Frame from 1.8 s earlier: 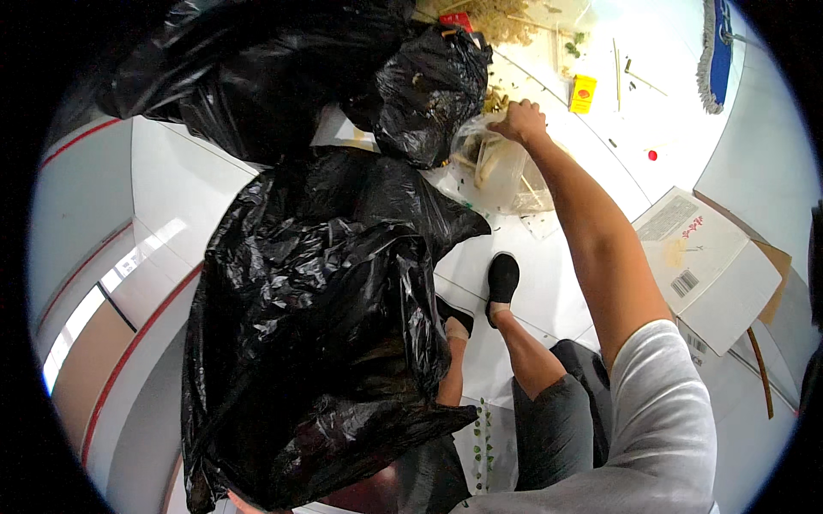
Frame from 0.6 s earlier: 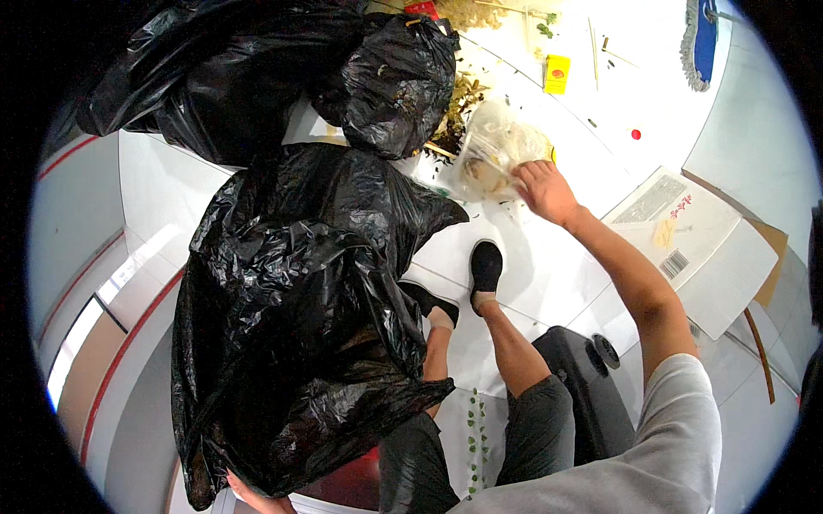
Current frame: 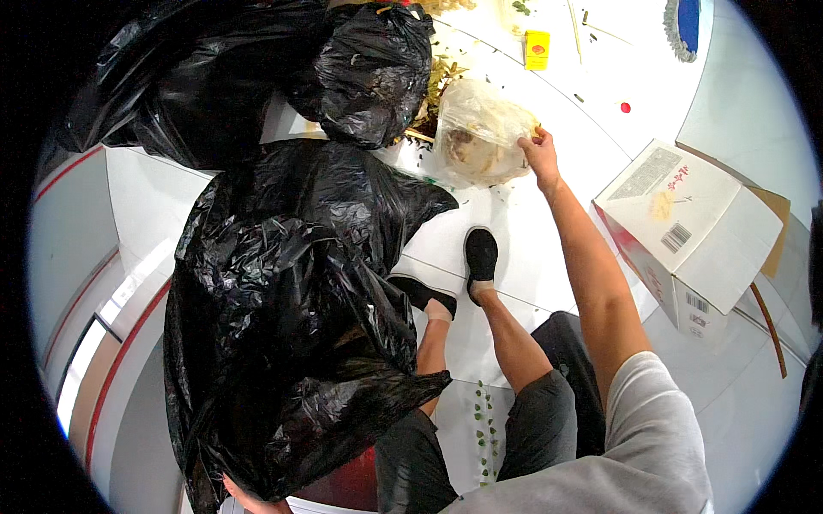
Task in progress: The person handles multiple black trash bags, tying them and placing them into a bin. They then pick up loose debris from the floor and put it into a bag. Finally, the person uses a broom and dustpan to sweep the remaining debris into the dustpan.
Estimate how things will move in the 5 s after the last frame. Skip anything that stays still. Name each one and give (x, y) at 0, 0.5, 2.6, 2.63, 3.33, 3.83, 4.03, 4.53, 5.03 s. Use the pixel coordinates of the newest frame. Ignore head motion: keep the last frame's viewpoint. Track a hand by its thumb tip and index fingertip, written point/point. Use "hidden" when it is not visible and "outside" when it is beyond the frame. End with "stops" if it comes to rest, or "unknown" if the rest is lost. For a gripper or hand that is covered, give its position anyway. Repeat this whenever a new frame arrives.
large black trash bag: (296, 315) (290, 323) (216, 460) (214, 456) (263, 343) (250, 286) (265, 311) (209, 403) (230, 436)
clear plastic bag of food containers: (484, 132) (482, 135) (239, 485) (239, 485) hidden hidden hidden hidden hidden
small black trash bag: (370, 75) (370, 75) (370, 75) (370, 75) (370, 75) (375, 83) (367, 84) (316, 101) (156, 445)
left hand: (224, 473)/(224, 453) (241, 475)/(227, 459) (210, 507)/(211, 498) (214, 505)/(215, 498) (231, 492)/(234, 473) (213, 471)/(224, 463) (235, 483)/(239, 464) (228, 495)/(225, 477) (230, 492)/(225, 478)
right hand: (520, 139)/(532, 131) (506, 120)/(502, 120) outside/(261, 511) outside/(265, 509) (462, 94)/(470, 88) (414, 52)/(426, 46) (415, 52)/(420, 51) (394, 47)/(398, 45) (428, 129)/(431, 96)

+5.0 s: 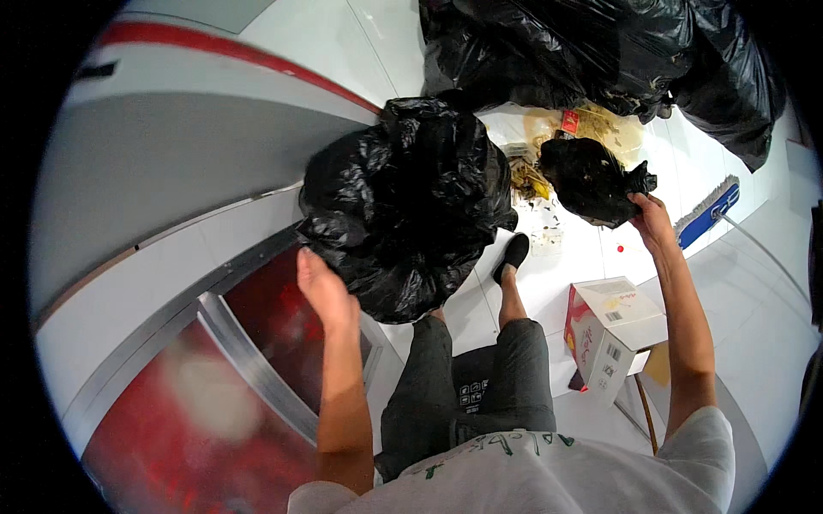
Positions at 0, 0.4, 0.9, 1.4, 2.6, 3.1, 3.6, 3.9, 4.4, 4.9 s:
large black trash bag: (409, 208) (356, 223) (369, 228) (359, 223) (413, 201) stops
small black trash bag: (592, 180) (417, 292) hidden hidden hidden hidden hidden hidden hidden hidden
white cardboard box: (613, 330) (613, 330) (613, 330) (613, 330) (628, 348) (590, 381) (598, 400) stops
red broom with metal handle: (658, 439) (658, 439) (658, 439) (658, 439) (658, 439) (658, 439) (658, 439) (658, 439) (664, 452) (667, 471)
left hand: (307, 252)/(315, 238) (257, 283)/(264, 266) (218, 284)/(226, 271) (183, 265)/(192, 251) (579, 367)/(573, 360) (598, 352)/(590, 346) (617, 321)/(609, 312) (679, 391)/(677, 384) (649, 449)/(653, 449) (670, 438)/(673, 433)
right hand: (630, 195)/(628, 192) (514, 285)/(509, 263) (449, 259)/(463, 244) (489, 215)/(494, 203) (600, 367)/(595, 362) (557, 426)/(552, 424) (604, 436)/(602, 431) (634, 449)/(633, 446) (655, 440)/(651, 441) (646, 464)/(646, 457)

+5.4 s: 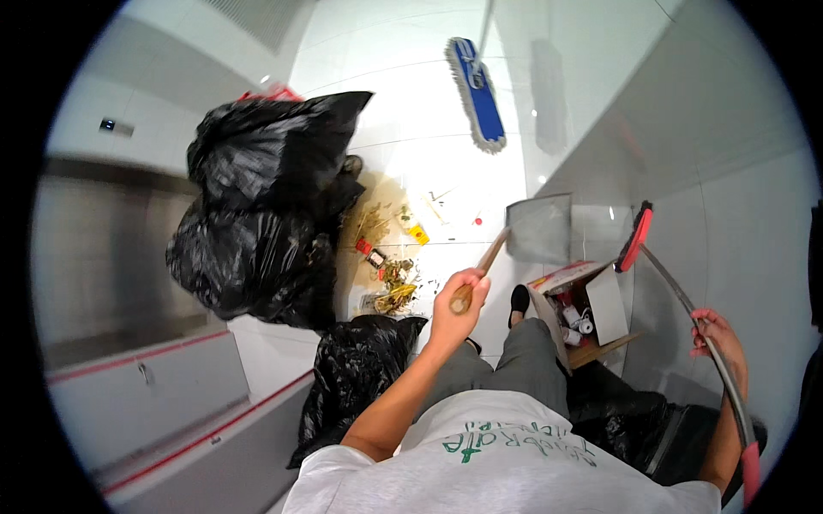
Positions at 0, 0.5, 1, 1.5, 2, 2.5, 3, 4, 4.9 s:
gray dustpan with wooden handle: (538, 231) (386, 308) (400, 296) (421, 286) (429, 334) (431, 327) (453, 300) (457, 307) (473, 319)
red broom with metal handle: (684, 302) (582, 316) (522, 214) (478, 196) (445, 222) (400, 172) (386, 224) (382, 216) (409, 198)
left hand: (485, 283)/(481, 287) (323, 367)/(330, 372) (346, 378)/(352, 382) (388, 409)/(398, 410) (418, 425)/(427, 426) (449, 395)/(457, 397) (469, 366)/(478, 365) (487, 370)/(496, 370) (506, 393)/(514, 392)
right hand: (702, 323)/(695, 314) (599, 349)/(595, 325) (524, 214)/(523, 223) (455, 221)/(453, 223) (445, 219)/(453, 219) (399, 173)/(401, 174) (393, 229)/(392, 222) (388, 219)/(392, 223) (422, 189)/(419, 188)

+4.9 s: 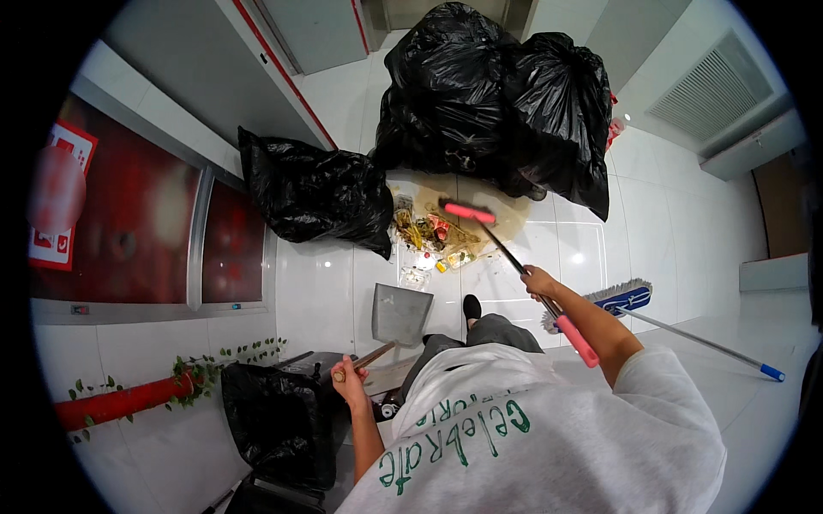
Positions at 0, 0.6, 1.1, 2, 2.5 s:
gray dustpan with wooden handle: (401, 315) (393, 302) (397, 285) (429, 236) (422, 225)
red broom with metal handle: (512, 260) (495, 238) (491, 241) (479, 271) (479, 219)
left hand: (345, 358)/(345, 364) (367, 332)/(364, 337) (377, 328)/(380, 329) (405, 220)/(404, 222) (404, 245)/(401, 249)
right hand: (523, 279)/(522, 273) (501, 254)/(502, 253) (495, 250)/(500, 245) (494, 291)/(493, 280) (483, 223)/(481, 223)

